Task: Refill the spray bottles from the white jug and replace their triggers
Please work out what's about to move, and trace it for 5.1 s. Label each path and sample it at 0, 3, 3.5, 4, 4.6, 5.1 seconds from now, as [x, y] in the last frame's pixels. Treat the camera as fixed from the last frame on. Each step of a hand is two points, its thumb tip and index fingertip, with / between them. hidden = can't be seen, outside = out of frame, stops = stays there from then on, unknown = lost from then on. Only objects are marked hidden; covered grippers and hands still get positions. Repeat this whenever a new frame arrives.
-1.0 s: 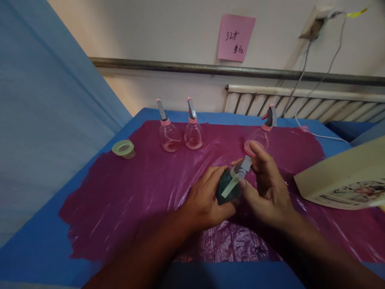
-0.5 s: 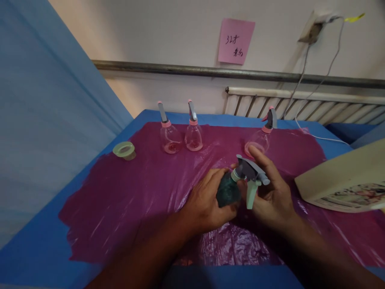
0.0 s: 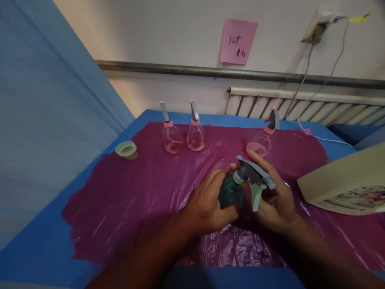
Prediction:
translucent green bottle: [230, 192] [230, 187] [232, 182] [222, 183] [212, 178] [209, 169]
grey and green spray trigger: [253, 174] [132, 196] stops
white jug with green spout: [351, 184] [351, 184] [366, 170] [358, 170] [346, 171] [332, 169]
left hand: [238, 206]/[235, 170] [234, 205]/[228, 167] [239, 194]/[220, 161] [228, 197]/[211, 162] [218, 192]/[200, 157] [216, 182]/[205, 150]
right hand: [241, 186]/[249, 154] [338, 200]/[354, 183] [379, 176]/[383, 173] unknown

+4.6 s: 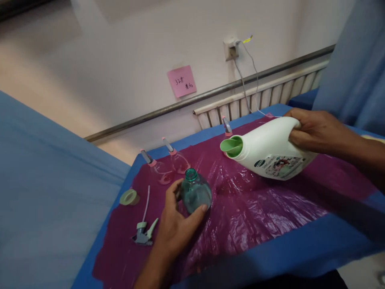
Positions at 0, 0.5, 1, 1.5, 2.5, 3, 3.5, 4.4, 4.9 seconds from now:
translucent green bottle: [196, 193] [189, 188] [192, 180] [193, 177] [193, 179] [195, 178] [195, 176] [197, 174] [200, 172]
white jug with green spout: [274, 150] [266, 153] [262, 155] [261, 156] [256, 159] stops
left hand: [202, 203]/[183, 180] [196, 196]/[182, 175] [195, 192]/[188, 165] [192, 190]/[190, 161] [184, 194]/[193, 167] [180, 192]/[193, 166] [179, 188]/[193, 165] [178, 184]/[195, 163] [177, 178]/[197, 161]
right hand: [290, 133]/[284, 129] [279, 135]/[282, 134] [271, 136]/[275, 135] [267, 136]/[272, 136] [261, 140]/[264, 139] stops

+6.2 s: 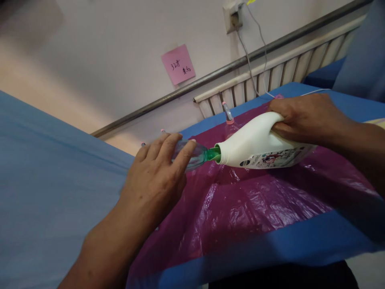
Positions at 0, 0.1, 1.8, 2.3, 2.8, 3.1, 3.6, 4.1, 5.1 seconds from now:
translucent green bottle: [196, 156] [194, 155] hidden [227, 176] [221, 180] [220, 181] [224, 184] [222, 188] [222, 189]
grey and green spray trigger: hidden hidden [142, 240] [146, 246] [180, 201] [218, 151] [228, 155] [226, 150] [220, 157]
right hand: [270, 122]/[274, 119] [273, 121]/[277, 118] [158, 238]/[156, 241] [148, 233]/[148, 232] unknown

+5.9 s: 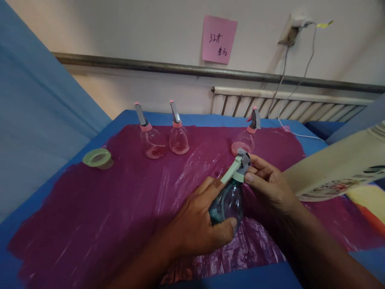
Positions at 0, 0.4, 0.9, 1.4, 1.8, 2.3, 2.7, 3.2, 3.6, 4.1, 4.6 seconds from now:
translucent green bottle: [228, 205] [227, 204] [225, 203] [225, 206] [226, 207] [226, 206] [229, 187] [211, 142] stops
grey and green spray trigger: [242, 164] [247, 167] [246, 166] [245, 165] [246, 167] [242, 166] [250, 161] [219, 115] [210, 116] stops
translucent pink bottle: [243, 142] [243, 142] [243, 142] [243, 142] [243, 142] [243, 142] [243, 142] [243, 142] [243, 142] [242, 149] [228, 176]
grey and pink spray trigger: [254, 119] [254, 119] [254, 119] [254, 119] [254, 119] [254, 119] [254, 119] [254, 119] [254, 119] [255, 122] [243, 142]
left hand: [234, 223]/[237, 179] [231, 222]/[231, 170] [231, 223]/[232, 170] [233, 222]/[231, 171] [235, 225]/[232, 172] [232, 223]/[237, 171] [225, 203]/[221, 164] [217, 194]/[224, 188] [217, 194]/[224, 189] [218, 194]/[226, 190] [227, 200]/[215, 164]
right hand: [243, 176]/[236, 155] [233, 178]/[234, 157] [241, 178]/[237, 155] [243, 182]/[238, 151] [239, 182]/[236, 154] [241, 181]/[238, 152] [244, 175]/[245, 152] [210, 126]/[217, 123] [208, 128]/[218, 117] [246, 131]/[252, 123] [232, 159]/[237, 150]

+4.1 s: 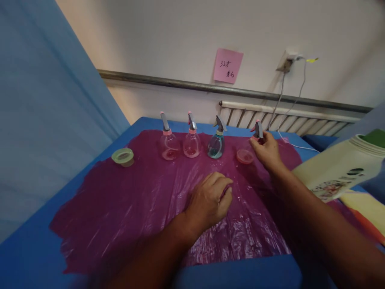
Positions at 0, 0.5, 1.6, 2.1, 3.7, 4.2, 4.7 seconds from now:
translucent pink bottle: [247, 153] [237, 173] [229, 191] stops
grey and pink spray trigger: [259, 131] [250, 146] [234, 169] [242, 175] [303, 159] [256, 142] [227, 163]
left hand: [228, 189]/[235, 186] [236, 195]/[225, 163] [236, 199]/[235, 182] [237, 200]/[234, 176] [235, 202]/[232, 175] [238, 203]/[233, 174] [236, 207]/[232, 171]
right hand: [250, 138]/[256, 132] [241, 159]/[244, 152] [235, 185]/[247, 154] [235, 188]/[248, 154] [271, 168]/[285, 146] [249, 147]/[249, 137] [230, 164]/[227, 158]

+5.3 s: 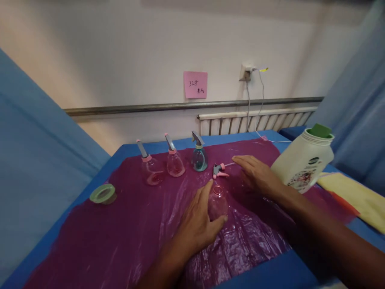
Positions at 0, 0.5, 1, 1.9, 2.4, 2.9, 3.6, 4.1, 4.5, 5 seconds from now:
white jug with green spout: [303, 162] [303, 162] [301, 165] [276, 179] [270, 182] [270, 182] [267, 183] [265, 182] stops
translucent pink bottle: [217, 204] [212, 197] [199, 186] [183, 212] [193, 206] [194, 207] [199, 203] [200, 201] [201, 199] [201, 198]
left hand: [221, 218]/[213, 181] [217, 206]/[202, 182] [206, 195]/[184, 170] [185, 224]/[175, 193] [188, 219]/[190, 187] [187, 220]/[193, 189] [185, 218]/[200, 189] [185, 216]/[202, 185] [187, 215]/[203, 183] [186, 213]/[201, 182]
right hand: [240, 171]/[230, 161] [318, 162]/[335, 152] [305, 165]/[301, 165] [284, 164]/[286, 163] [278, 168]/[280, 166] [275, 168]/[280, 167] [274, 168]/[277, 166] [270, 168]/[275, 165] [267, 166]/[272, 164] [265, 165]/[270, 163]

